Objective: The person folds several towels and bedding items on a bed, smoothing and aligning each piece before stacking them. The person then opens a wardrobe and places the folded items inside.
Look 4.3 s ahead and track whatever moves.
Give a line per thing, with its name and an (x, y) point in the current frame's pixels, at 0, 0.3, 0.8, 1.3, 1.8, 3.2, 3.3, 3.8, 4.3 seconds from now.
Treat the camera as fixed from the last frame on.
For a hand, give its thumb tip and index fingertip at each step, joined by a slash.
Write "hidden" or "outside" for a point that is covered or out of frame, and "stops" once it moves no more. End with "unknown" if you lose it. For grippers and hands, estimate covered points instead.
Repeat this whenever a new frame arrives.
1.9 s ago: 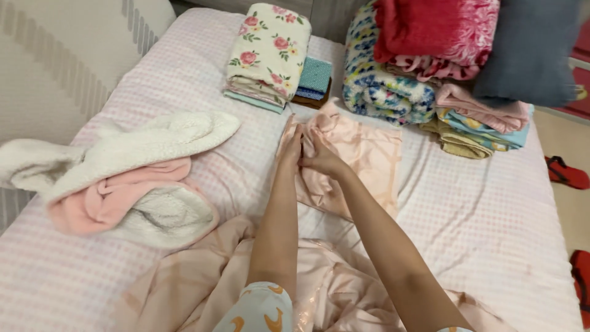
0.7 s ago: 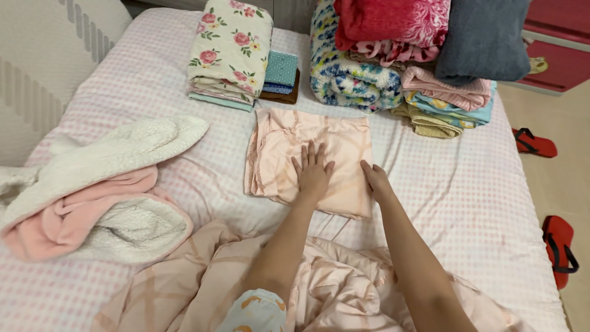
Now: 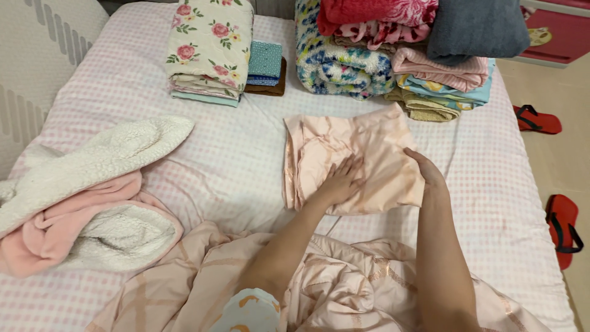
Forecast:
peach satin pillowcase: (352, 161) (354, 165) (315, 154) (310, 165) (307, 172) (264, 125) (255, 109) (229, 42) (208, 20)
left hand: (362, 180)/(359, 158) (341, 152)/(337, 143) (297, 123)/(306, 131) (282, 143)/(275, 140) (285, 151)/(276, 155) (228, 133)/(249, 128) (211, 115)/(236, 111) (208, 71)/(198, 40) (190, 52)/(167, 36)
right hand: (404, 151)/(396, 155) (392, 148)/(383, 146) (287, 159)/(304, 128) (281, 202)/(284, 170) (306, 188)/(306, 168) (293, 126)/(280, 119) (283, 109)/(270, 106) (257, 57)/(256, 23) (233, 42)/(240, 14)

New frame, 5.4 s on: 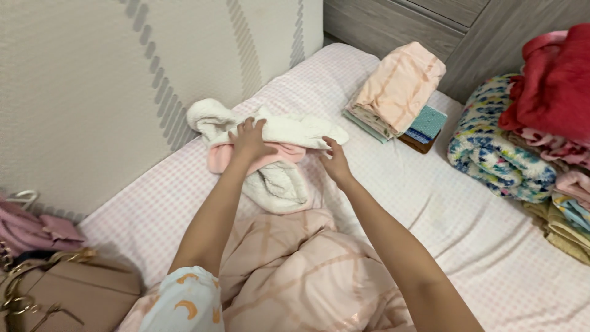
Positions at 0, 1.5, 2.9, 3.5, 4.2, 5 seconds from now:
pink and white fleece blanket: (267, 152) (350, 182) (369, 198) (544, 188) (489, 262) (470, 276)
left hand: (273, 151)/(263, 121) (336, 185)/(326, 175) (343, 170)/(349, 170) (472, 106)/(479, 102) (394, 188)/(376, 179) (332, 215)/(317, 194)
right hand: (320, 158)/(324, 138) (516, 206)/(520, 193) (515, 266)/(505, 257) outside outside outside

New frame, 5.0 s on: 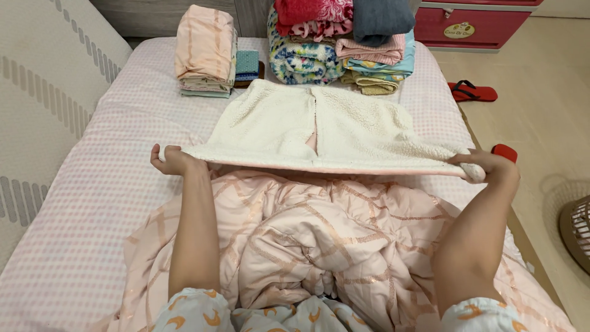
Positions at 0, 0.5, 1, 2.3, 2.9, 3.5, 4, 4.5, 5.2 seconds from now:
pink and white fleece blanket: (315, 132) (320, 122) (314, 99) (314, 111) (317, 121) (318, 129) (316, 127) (312, 128) (308, 118)
left hand: (177, 150)/(156, 145) (187, 112)/(182, 109) (204, 60)/(198, 55) (226, 112)/(235, 111) (221, 127)/(223, 123) (221, 142)/(201, 154) (285, 112)/(270, 96) (325, 120)/(317, 105) (309, 104)/(308, 105)
right hand: (450, 159)/(451, 162) (466, 113)/(457, 109) (438, 60)/(434, 57) (411, 114)/(401, 118) (429, 134)/(422, 130) (423, 152)/(421, 155) (422, 153)/(422, 154) (421, 151)/(421, 153) (400, 81)/(391, 70)

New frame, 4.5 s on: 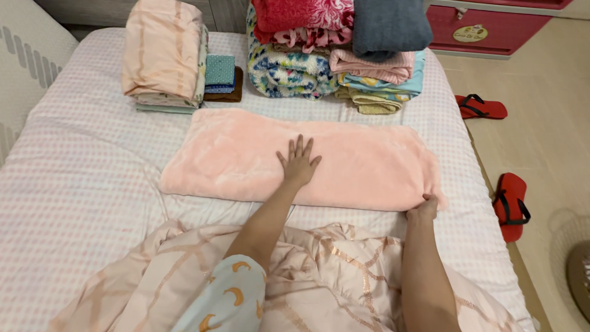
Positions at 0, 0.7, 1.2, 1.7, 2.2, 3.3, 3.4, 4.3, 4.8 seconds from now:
pink and white fleece blanket: (304, 162) (300, 160) (251, 136) (233, 140) (237, 148) (241, 152) (241, 154) (285, 157) (254, 159)
left hand: (320, 158)/(310, 139) (301, 139)/(301, 136) (219, 78)/(256, 74) (157, 99)/(193, 96) (180, 122)/(171, 108) (238, 140)/(230, 118) (245, 147)/(238, 124) (293, 148)/(291, 140) (220, 129)/(240, 133)
right hand: (425, 196)/(424, 194) (412, 136)/(401, 118) (242, 121)/(255, 90) (197, 179)/(190, 162) (179, 173)/(188, 148) (279, 140)/(306, 139) (280, 146)/(301, 147) (295, 145)/(304, 124) (221, 165)/(238, 135)

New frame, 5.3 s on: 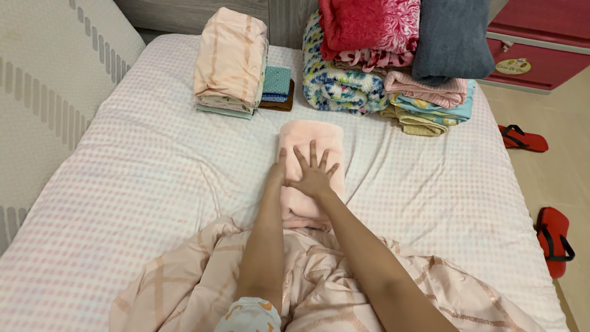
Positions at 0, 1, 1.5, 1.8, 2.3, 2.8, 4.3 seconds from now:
pink and white fleece blanket: (312, 172) (315, 179) (310, 180) (298, 180) (250, 165) (212, 91) (236, 3)
left hand: (284, 149)/(281, 165) (295, 160)/(288, 170) (285, 146)/(295, 160) (267, 143)/(283, 144) (228, 122)/(249, 124) (195, 66)/(218, 76) (226, 22)/(217, 4)
right hand: (282, 186)/(294, 149) (330, 178)/(348, 174) (335, 165)/(339, 157) (331, 147)/(314, 151) (299, 134)/(306, 117) (264, 65)/(278, 58) (251, 29)/(273, 23)

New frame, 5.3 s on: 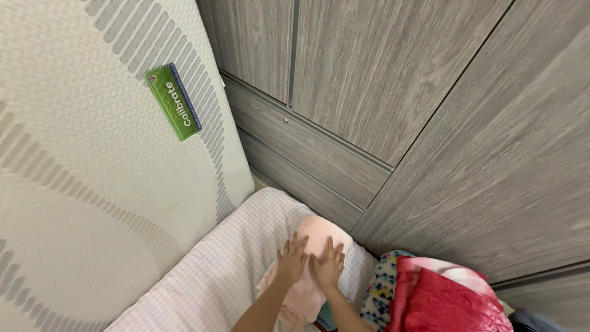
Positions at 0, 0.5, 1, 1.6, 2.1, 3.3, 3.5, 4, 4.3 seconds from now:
pink and white fleece blanket: (311, 267) (311, 280) stops
gray wooden wardrobe door: (383, 69) (383, 69) (383, 69) (383, 69) (383, 69) (388, 43) (393, 45) (429, 88) (548, 153)
left hand: (306, 256)/(307, 238) (302, 221)/(297, 200) (296, 171)/(288, 149) (286, 108)/(283, 86) (284, 81)/(279, 61) (273, 66)/(291, 75) (269, 72)/(291, 87) (329, 146)/(371, 129) (420, 241)/(451, 190)
right hand: (309, 256)/(331, 238) (310, 216)/(333, 196) (320, 168)/(335, 150) (308, 84)/(313, 73) (304, 64)/(312, 47) (290, 88)/(290, 65) (289, 80)/(290, 77) (343, 150)/(351, 169) (497, 191)/outside

